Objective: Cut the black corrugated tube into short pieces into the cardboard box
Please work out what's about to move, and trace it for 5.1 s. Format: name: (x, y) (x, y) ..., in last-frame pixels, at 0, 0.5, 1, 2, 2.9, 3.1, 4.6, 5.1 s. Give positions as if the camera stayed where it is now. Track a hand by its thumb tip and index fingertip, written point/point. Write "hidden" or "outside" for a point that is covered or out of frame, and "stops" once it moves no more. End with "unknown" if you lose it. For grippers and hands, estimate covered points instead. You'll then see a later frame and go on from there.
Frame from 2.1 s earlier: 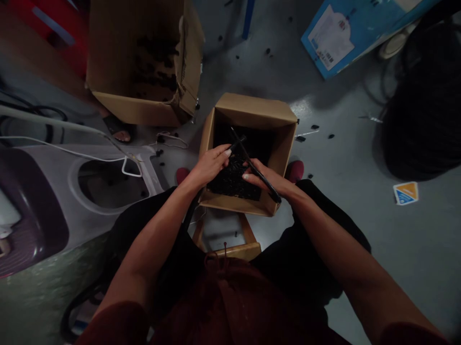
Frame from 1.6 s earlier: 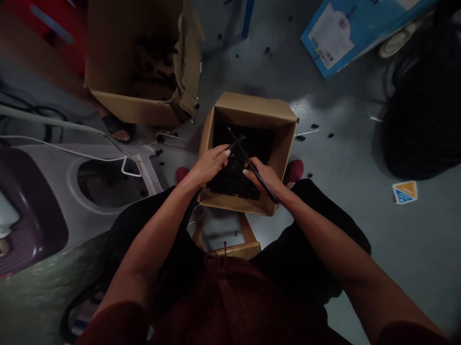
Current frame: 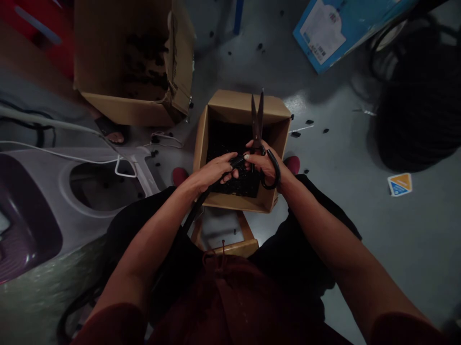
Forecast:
large black-handled scissors: (258, 143) (265, 137) (253, 150) (243, 157) (241, 162) (242, 162) (263, 138) (245, 158)
long black corrugated tube: (198, 204) (204, 206) (190, 206) (189, 205) (186, 204) (186, 204) (198, 205) (189, 204)
left hand: (234, 170)/(239, 154) (241, 164)/(240, 170) (223, 147)/(222, 159) (224, 147)/(223, 159) (220, 150)/(219, 162) (220, 150)/(218, 162) (236, 160)/(234, 167) (221, 145)/(218, 158)
right hand: (243, 156)/(248, 147) (248, 153)/(254, 141) (242, 158)/(245, 154) (237, 171)/(236, 164) (238, 171)/(239, 170) (238, 171)/(239, 171) (247, 148)/(250, 142) (236, 168)/(238, 164)

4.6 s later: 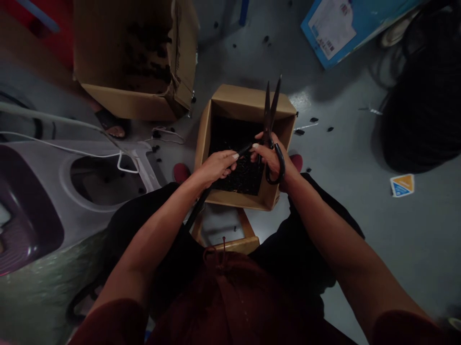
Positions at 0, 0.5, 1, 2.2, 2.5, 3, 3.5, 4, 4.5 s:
large black-handled scissors: (269, 134) (249, 155) (247, 156) (246, 158) (245, 159) (245, 161) (251, 157) (263, 142) (272, 135)
long black corrugated tube: (200, 201) (191, 200) (190, 201) (187, 199) (187, 199) (187, 200) (189, 200) (198, 199) (207, 201)
left hand: (240, 156)/(238, 163) (225, 141)/(222, 154) (225, 142)/(224, 153) (226, 147)/(222, 157) (226, 148)/(221, 158) (224, 150)/(220, 160) (228, 151)/(226, 161) (235, 164)/(239, 147) (245, 162)/(249, 163)
right hand: (252, 145)/(255, 138) (240, 164)/(242, 161) (240, 168)/(241, 164) (241, 168)/(243, 169) (241, 169)/(242, 170) (241, 171)/(243, 171) (244, 165)/(247, 166) (249, 150)/(252, 147) (255, 147)/(260, 139)

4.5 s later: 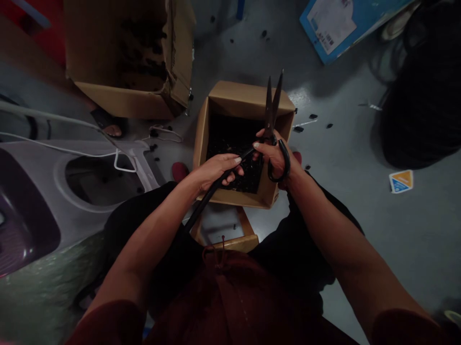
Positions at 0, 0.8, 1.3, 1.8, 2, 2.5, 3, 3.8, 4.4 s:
large black-handled scissors: (270, 132) (248, 150) (246, 152) (246, 154) (246, 153) (244, 157) (243, 160) (261, 145) (271, 134)
long black corrugated tube: (205, 200) (188, 199) (188, 200) (184, 200) (184, 199) (185, 200) (187, 201) (195, 201) (207, 201)
left hand: (242, 160)/(247, 161) (219, 141)/(219, 150) (222, 142)/(224, 151) (224, 144)/(226, 149) (224, 145)/(225, 152) (221, 148)/(219, 158) (223, 151)/(220, 160) (232, 158)/(230, 165) (244, 162)/(249, 162)
right hand: (253, 145)/(258, 136) (239, 161)/(241, 155) (238, 166)/(238, 157) (239, 165)/(237, 161) (238, 167)/(237, 159) (240, 166)/(241, 165) (241, 169)/(242, 169) (250, 150)/(254, 150) (254, 145)/(260, 138)

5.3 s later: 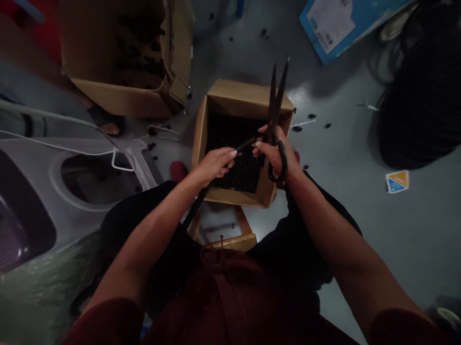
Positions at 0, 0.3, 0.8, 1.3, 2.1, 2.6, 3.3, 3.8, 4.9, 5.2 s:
large black-handled scissors: (273, 128) (254, 145) (248, 151) (248, 152) (245, 155) (243, 159) (251, 151) (261, 140) (249, 146) (250, 148)
long black corrugated tube: (200, 199) (188, 197) (186, 198) (183, 199) (183, 201) (183, 202) (186, 200) (194, 198) (190, 198) (190, 198)
left hand: (239, 152)/(240, 158) (220, 134)/(226, 133) (222, 137)/(228, 134) (223, 143)/(230, 143) (222, 147)/(220, 159) (220, 149)/(216, 161) (223, 150)/(219, 159) (233, 166)/(244, 163) (224, 139)/(225, 145) (224, 137)/(224, 146)
right hand: (255, 143)/(260, 132) (244, 154)/(246, 147) (239, 164)/(241, 154) (238, 167)/(239, 154) (240, 165)/(241, 161) (240, 167)/(241, 166) (244, 157)/(246, 158) (247, 147)/(251, 144) (240, 159)/(243, 153) (242, 158)/(241, 152)

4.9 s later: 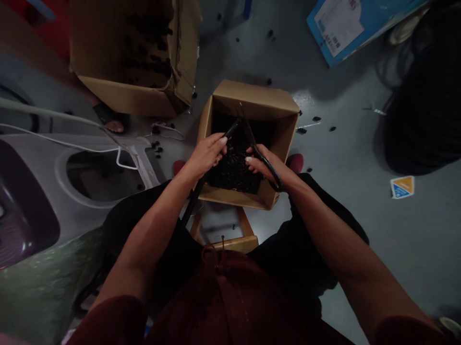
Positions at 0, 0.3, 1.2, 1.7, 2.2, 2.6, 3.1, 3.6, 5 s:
large black-handled scissors: (254, 147) (255, 149) (253, 152) (251, 154) (248, 159) (249, 159) (263, 143) (269, 139) (250, 152)
long black corrugated tube: (194, 197) (194, 198) (192, 199) (190, 199) (188, 200) (189, 200) (196, 199) (207, 199) (192, 199)
left hand: (230, 139)/(231, 145) (230, 137)/(229, 146) (234, 146)/(234, 155) (231, 147)/(230, 157) (227, 151)/(225, 162) (227, 153)/(225, 163) (238, 158)/(236, 165) (244, 163)/(243, 170) (231, 141)/(231, 147)
right hand: (245, 159)/(248, 154) (247, 159)/(246, 153) (244, 165)/(243, 153) (245, 162)/(246, 160) (246, 168)/(245, 166) (248, 168)/(248, 166) (249, 149)/(254, 148) (253, 149)/(260, 142) (244, 166)/(243, 159)

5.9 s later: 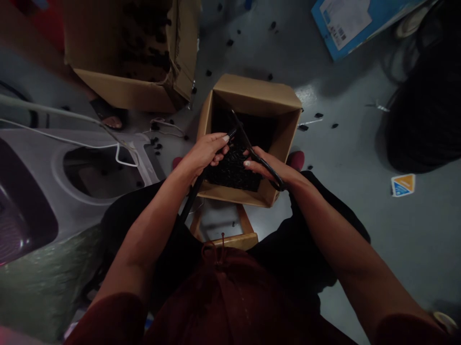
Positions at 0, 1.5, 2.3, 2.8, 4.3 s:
left hand: (233, 138)/(231, 145) (227, 143)/(224, 152) (228, 139)/(232, 137) (229, 137)/(234, 135) (228, 145)/(227, 154)

